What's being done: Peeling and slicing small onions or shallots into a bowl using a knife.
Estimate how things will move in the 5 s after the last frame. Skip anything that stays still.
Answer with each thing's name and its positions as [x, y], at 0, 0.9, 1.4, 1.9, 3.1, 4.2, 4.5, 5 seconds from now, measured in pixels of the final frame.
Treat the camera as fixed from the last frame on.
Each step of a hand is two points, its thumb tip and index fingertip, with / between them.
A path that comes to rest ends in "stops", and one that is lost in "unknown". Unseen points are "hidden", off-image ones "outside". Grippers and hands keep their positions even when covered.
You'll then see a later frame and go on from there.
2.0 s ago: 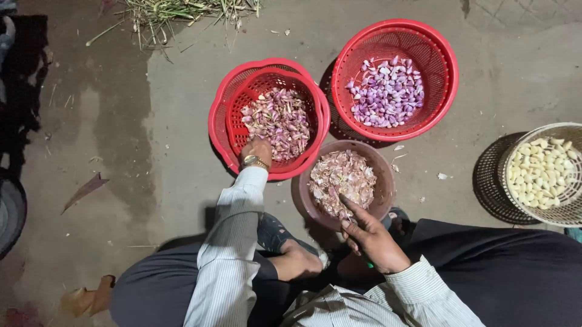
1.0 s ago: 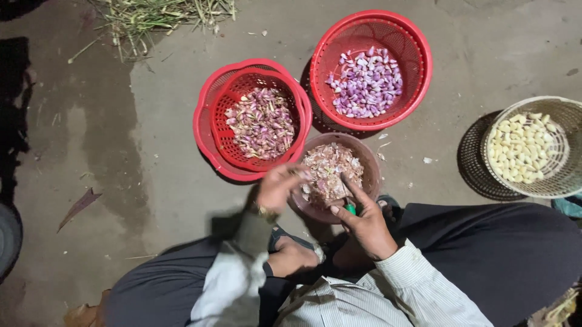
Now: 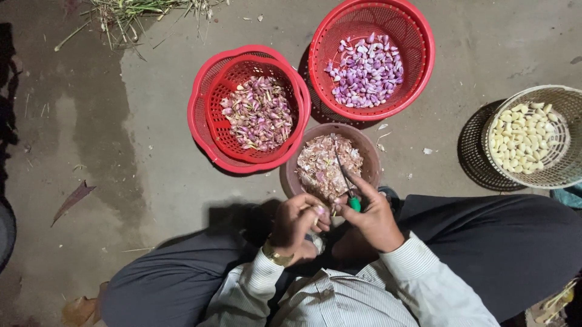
green-handled knife: [350, 190] [328, 217] [333, 217] [336, 212] [336, 215] [336, 217] [338, 214] [340, 208]
small purple shallot: [319, 210] [307, 202] [317, 208] [315, 207] [319, 207] [316, 202] [313, 202] [311, 198]
small purple shallot: [336, 208] [289, 206] [293, 214] hidden hidden hidden hidden hidden
left hand: [318, 207]/[322, 207] [315, 208]/[310, 201] [321, 215]/[315, 203] [311, 204]/[307, 197] [323, 207]/[317, 202] [318, 204]/[311, 197] [313, 204]/[311, 195] [308, 198]/[304, 193]
right hand: [340, 209]/[349, 175] [334, 228]/[321, 200] [335, 224]/[322, 200] [338, 220]/[329, 198] [335, 219]/[326, 201] [338, 223]/[328, 202] [338, 220]/[330, 198] [341, 212]/[334, 193]

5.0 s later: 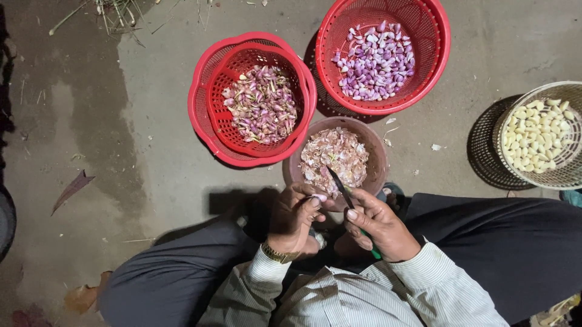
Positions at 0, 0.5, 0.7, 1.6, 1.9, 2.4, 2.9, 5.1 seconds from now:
green-handled knife: [351, 208] [347, 214] [348, 213] [350, 212] [356, 203] [362, 203] [363, 198] [362, 194]
small purple shallot: [320, 197] [325, 195] [325, 197] [326, 197] [334, 192] [329, 179] [341, 183] hidden
left hand: [317, 197]/[312, 192] [325, 198]/[317, 198] [328, 199]/[317, 203] [325, 200]/[313, 204] [330, 195]/[321, 194] [328, 180]/[328, 169] [338, 186]/[340, 178] unknown
right hand: [352, 212]/[344, 192] [351, 219]/[340, 194] [349, 218]/[338, 191] [350, 217]/[342, 192] [354, 204]/[348, 183] [361, 206]/[356, 179] [362, 200]/[359, 178] [355, 191]/[348, 164]

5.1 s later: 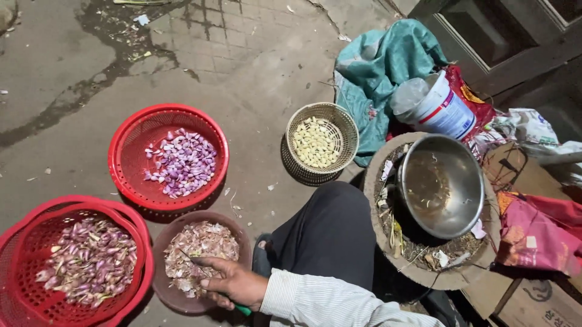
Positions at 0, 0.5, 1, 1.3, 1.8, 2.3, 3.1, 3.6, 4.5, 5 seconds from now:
green-handled knife: [216, 280] [215, 301] [212, 308] [206, 310] [206, 314] [207, 318] [209, 317] [210, 318] [206, 312] [206, 298]
small purple shallot: hidden hidden outside [176, 316] [174, 316] [178, 320] [180, 326] [186, 322] [186, 310] [180, 310]
right hand: [205, 284]/[192, 263] [202, 304]/[192, 271] [211, 309]/[193, 293] [210, 310]/[190, 301] [211, 312]/[187, 304] [206, 323]/[183, 310] [214, 326]/[189, 310] [211, 322]/[193, 313] [206, 317]/[190, 308] [204, 303]/[187, 286]

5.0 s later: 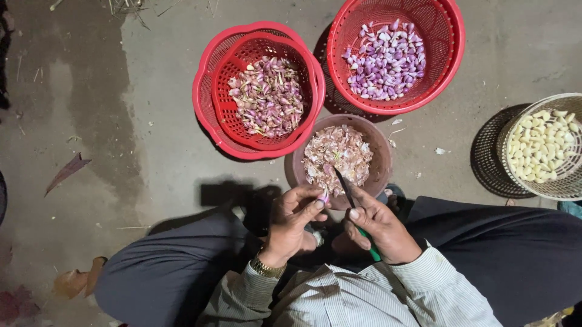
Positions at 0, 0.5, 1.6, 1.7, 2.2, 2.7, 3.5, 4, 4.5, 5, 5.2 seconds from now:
green-handled knife: [354, 208] [347, 222] [353, 214] [350, 221] [349, 220] [349, 220] [350, 218] [349, 214] [355, 203] stops
left hand: [323, 201]/[320, 191] [329, 209]/[319, 203] [318, 200]/[317, 191] [318, 200]/[318, 192] [325, 206]/[318, 193] [327, 206]/[319, 194] [326, 208]/[321, 190] [324, 207]/[322, 194] [319, 201]/[322, 187] [311, 113]/[304, 91] [265, 130]/[272, 128]
right hand: [351, 211]/[342, 184] [345, 230]/[335, 197] [353, 221]/[345, 193] [351, 227]/[343, 193] [348, 229]/[339, 198] [349, 226]/[339, 196] [349, 224]/[338, 194] [348, 219]/[339, 193] [352, 205]/[346, 177] [349, 199]/[351, 167] [345, 202]/[343, 170]

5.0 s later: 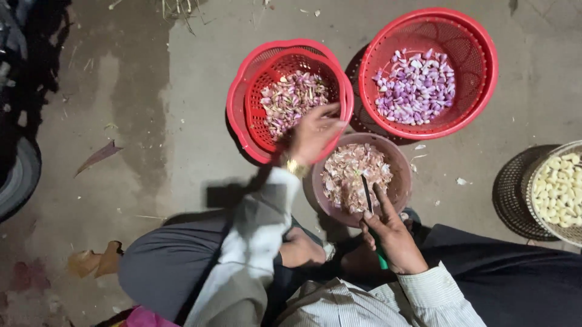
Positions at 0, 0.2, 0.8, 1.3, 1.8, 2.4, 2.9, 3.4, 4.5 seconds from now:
green-handled knife: [372, 216] [370, 219] [364, 220] [390, 206] [389, 211] [374, 227] [365, 232] [366, 231] [373, 232]
small purple shallot: hidden hidden [304, 135] [355, 210] [366, 225] [347, 209] [345, 213] [351, 215] [347, 202]
left hand: [340, 128]/[335, 107] [290, 140]/[297, 138] [303, 140]/[303, 132] [352, 206]/[353, 202] [356, 229]/[360, 222] [347, 222]/[346, 204] [348, 221]/[339, 205] [351, 220]/[344, 210] [343, 205]/[341, 198]
right hand: [368, 216]/[372, 185] [363, 218]/[364, 187] [360, 223]/[356, 193] [366, 219]/[390, 183] [374, 228]/[386, 190] [371, 241]/[362, 208] [365, 246]/[355, 211] [365, 243]/[356, 212] [374, 234]/[364, 206]

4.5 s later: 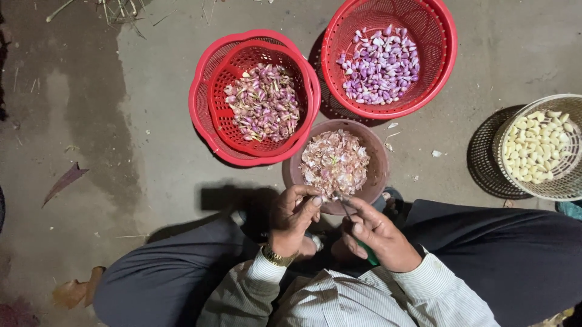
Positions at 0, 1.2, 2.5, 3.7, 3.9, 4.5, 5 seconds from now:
green-handled knife: [353, 225] [349, 224] [349, 226] [351, 216] [349, 219] [357, 203] [366, 213]
left hand: [319, 201]/[317, 194] [322, 208]/[319, 195] [326, 211]/[319, 197] [325, 210]/[323, 197] [324, 208]/[319, 197] [320, 199]/[317, 195] [363, 111]/[360, 112]
right hand: [354, 227]/[341, 199] [350, 234]/[334, 205] [350, 237]/[337, 202] [351, 225]/[341, 199] [349, 227]/[338, 201] [356, 205]/[351, 183] [359, 195]/[354, 180]

